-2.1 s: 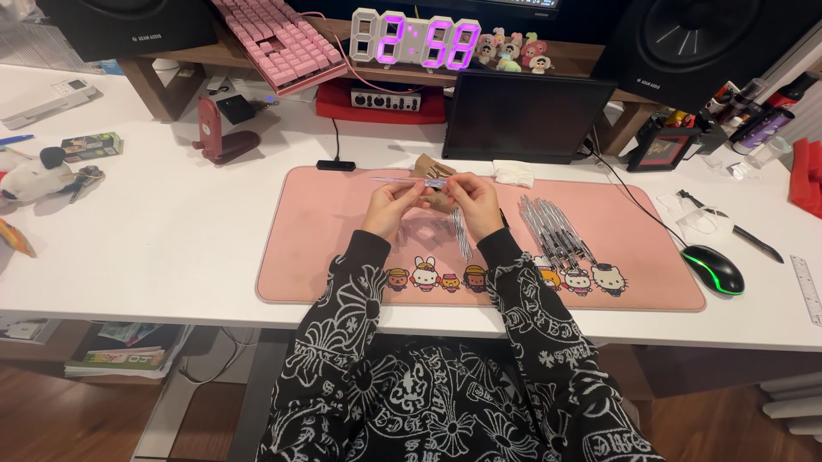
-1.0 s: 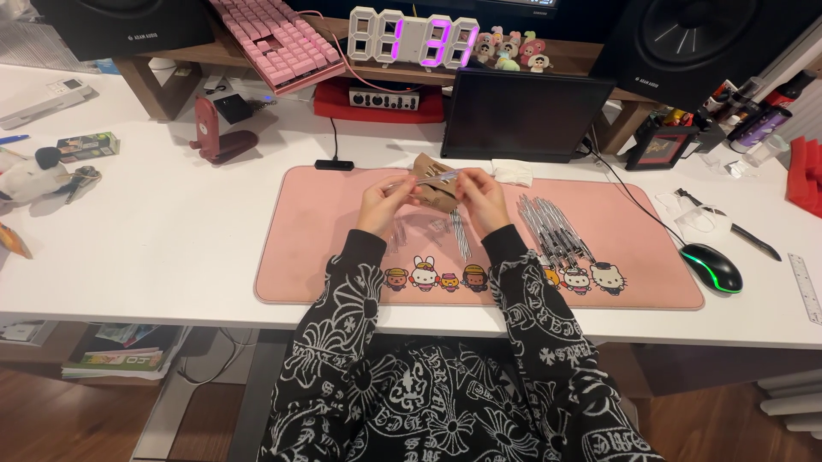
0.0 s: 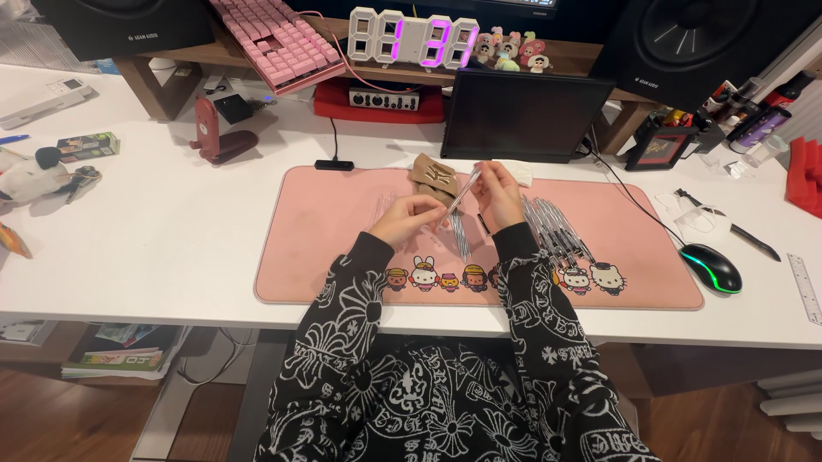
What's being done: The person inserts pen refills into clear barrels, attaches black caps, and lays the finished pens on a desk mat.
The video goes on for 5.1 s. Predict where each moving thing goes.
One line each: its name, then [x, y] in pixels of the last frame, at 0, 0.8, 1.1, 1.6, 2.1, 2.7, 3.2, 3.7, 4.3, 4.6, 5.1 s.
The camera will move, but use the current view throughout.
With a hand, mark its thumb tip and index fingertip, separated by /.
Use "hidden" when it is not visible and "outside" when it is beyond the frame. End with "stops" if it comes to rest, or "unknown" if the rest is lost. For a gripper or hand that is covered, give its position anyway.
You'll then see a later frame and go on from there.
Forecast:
clear pen barrel: [457, 199] [357, 196] [355, 201] [351, 203] [350, 220] stops
thin white pen refill: hidden hidden hidden [454, 224] [445, 189] [398, 161] [421, 155] [438, 157] [443, 163] [440, 162] [444, 169]
left hand: [445, 212]/[449, 209] [366, 200]/[356, 189] [357, 210]/[348, 202] [357, 206]/[344, 201] [445, 190]/[448, 210] [407, 181]/[410, 186] [422, 170]/[424, 169] [431, 181]/[435, 179] [431, 182]/[438, 188] [428, 181]/[433, 185] [434, 187]/[437, 193]
right hand: [483, 164]/[478, 164] [464, 217]/[466, 214] [461, 220]/[468, 217] [458, 215]/[467, 210] [449, 176]/[456, 178] [414, 179]/[429, 173] [454, 138]/[453, 136] [436, 169]/[438, 164] [445, 164]/[438, 170] [435, 171]/[432, 170] [449, 162]/[443, 168]

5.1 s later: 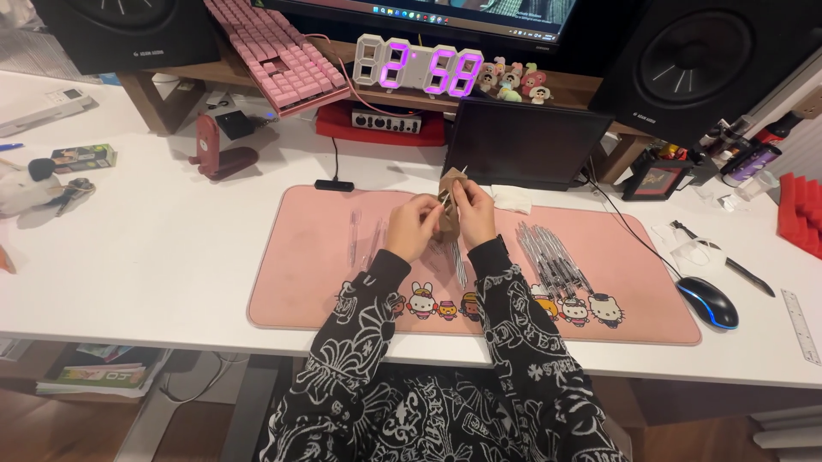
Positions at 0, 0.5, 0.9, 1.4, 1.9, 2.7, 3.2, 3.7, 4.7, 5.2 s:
thin white pen refill: [451, 190] [447, 205] [448, 189] [447, 188] [449, 195] [449, 204] [453, 204] [451, 201] [431, 194] [437, 198]
left hand: [441, 207]/[443, 213] [445, 213]/[444, 217] [441, 210]/[442, 215] [440, 210]/[439, 215] [445, 214]/[444, 218] [445, 214]/[446, 218] [448, 216]/[449, 220] [442, 211]/[444, 214] [432, 190]/[435, 189] [438, 199]/[441, 204]

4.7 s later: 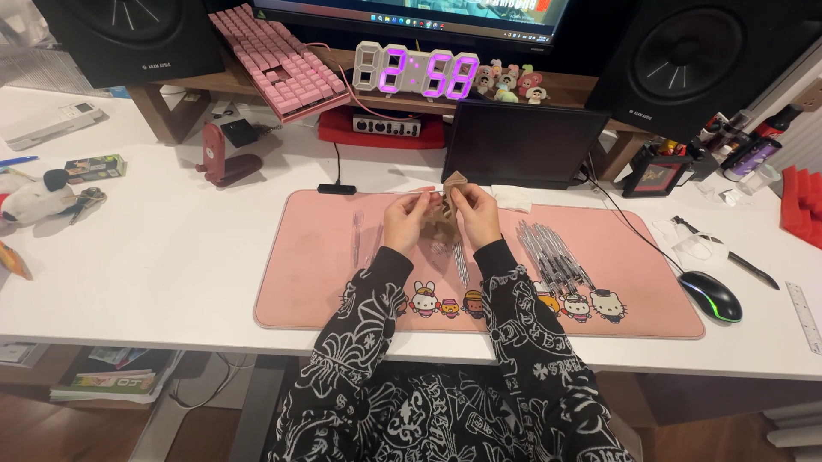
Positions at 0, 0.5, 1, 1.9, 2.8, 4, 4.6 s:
thin white pen refill: [430, 195] [436, 199] [454, 195] [451, 192] [454, 202] [452, 199] [470, 197]
brown folded cloth: [446, 209] [448, 207] [452, 206] [451, 206] [460, 199] [442, 210] [442, 210]
left hand: [431, 191]/[434, 190] [437, 200]/[440, 205] [447, 210]/[445, 207] [446, 211]/[444, 209] [447, 214]/[446, 212] [436, 211]/[439, 211] [361, 216]/[348, 224]
right hand: [450, 188]/[448, 190] [453, 186]/[450, 187] [457, 185]/[453, 187] [453, 188]/[451, 190] [468, 180]/[466, 178] [462, 185]/[457, 177] [484, 182]/[492, 165]

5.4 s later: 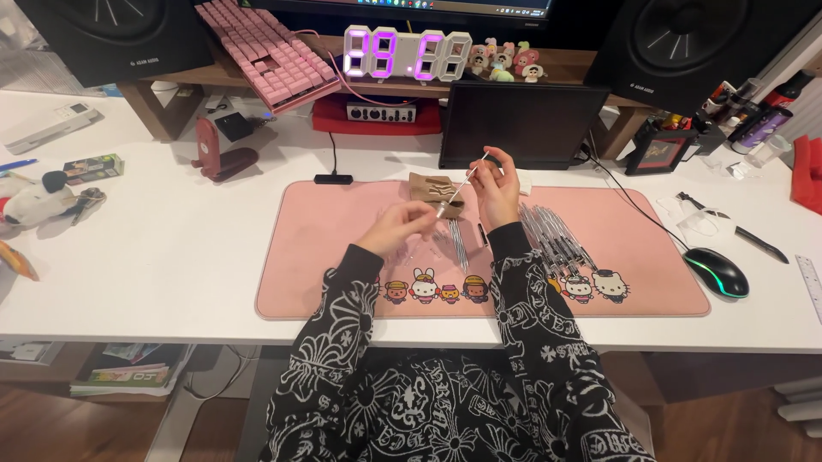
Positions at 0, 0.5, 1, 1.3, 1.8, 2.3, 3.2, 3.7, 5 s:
clear pen barrel: [421, 236] [422, 237] [423, 231] [426, 227] [421, 221] [419, 220] [394, 199] [345, 200] [342, 234]
thin white pen refill: [464, 184] [466, 182] [449, 190] [433, 211] [421, 221] [419, 220] [394, 199] [345, 200] [342, 234]
small black pen cap: hidden hidden hidden hidden hidden hidden hidden [482, 226] [452, 193]
left hand: [433, 217]/[439, 216] [434, 217]/[440, 217] [433, 213]/[438, 211] [432, 212]/[438, 210] [429, 205]/[434, 205] [425, 201]/[431, 201] [403, 194]/[401, 171] [346, 194]/[339, 195] [456, 204]/[459, 201]
right hand: [481, 163]/[489, 148] [482, 162]/[491, 148] [462, 171]/[466, 155] [446, 181]/[446, 171] [438, 188]/[432, 183] [432, 194]/[428, 181] [472, 184]/[470, 175] [477, 220]/[483, 222] [456, 176]/[454, 181]

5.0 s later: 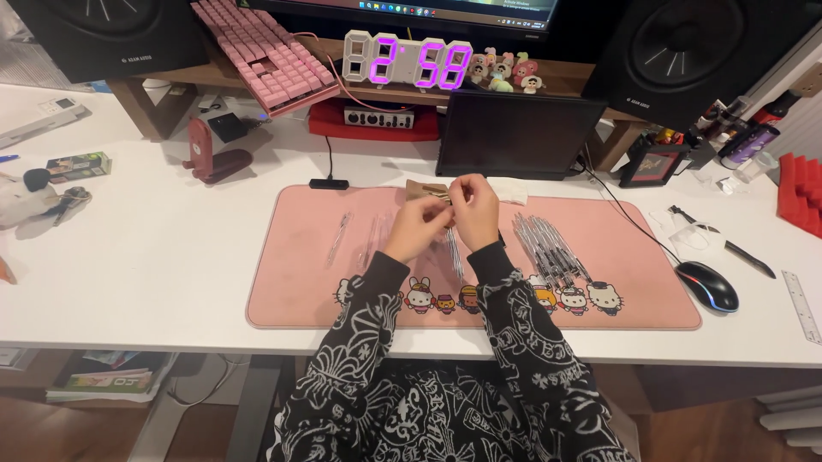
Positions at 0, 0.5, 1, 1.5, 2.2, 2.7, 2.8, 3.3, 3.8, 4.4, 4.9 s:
brown folded cloth: [428, 196] [417, 198] [442, 197] [445, 203] [447, 200] [444, 205] stops
small black pen cap: [451, 201] [408, 180] [429, 189] [437, 194] [438, 187] [439, 193] stops
left hand: [455, 213]/[458, 210] [406, 194]/[409, 197] [428, 197]/[428, 194] [439, 202]/[438, 199] [432, 196]/[432, 191] [441, 203]/[439, 198] [440, 203]/[438, 198] [438, 202]/[437, 197] stops
right hand: [455, 185]/[454, 190] [410, 189]/[424, 179] [459, 166]/[455, 165] [447, 183]/[445, 179] [459, 178]/[454, 178] [444, 184]/[440, 191] [446, 183]/[442, 191] [440, 187]/[439, 192] [450, 182]/[446, 188] [445, 185]/[443, 188] [445, 187]/[443, 189]

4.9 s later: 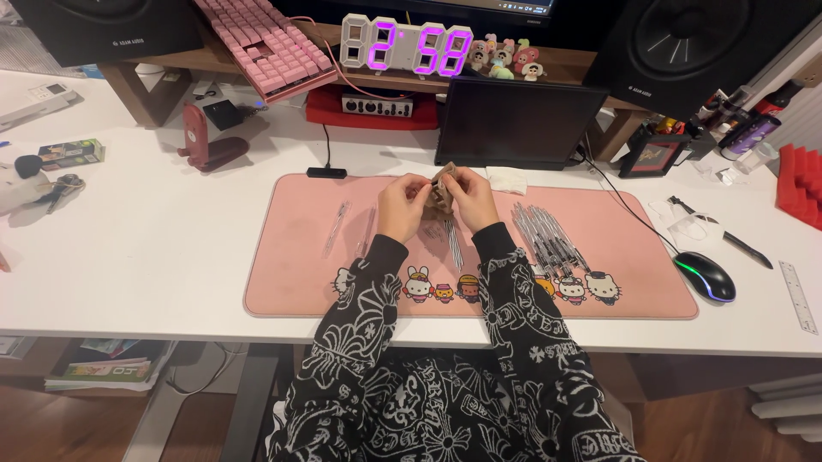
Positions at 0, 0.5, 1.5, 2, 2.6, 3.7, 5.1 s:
left hand: [430, 188]/[430, 183] [431, 177]/[428, 165] [440, 194]/[435, 187] [440, 193]/[436, 190] stops

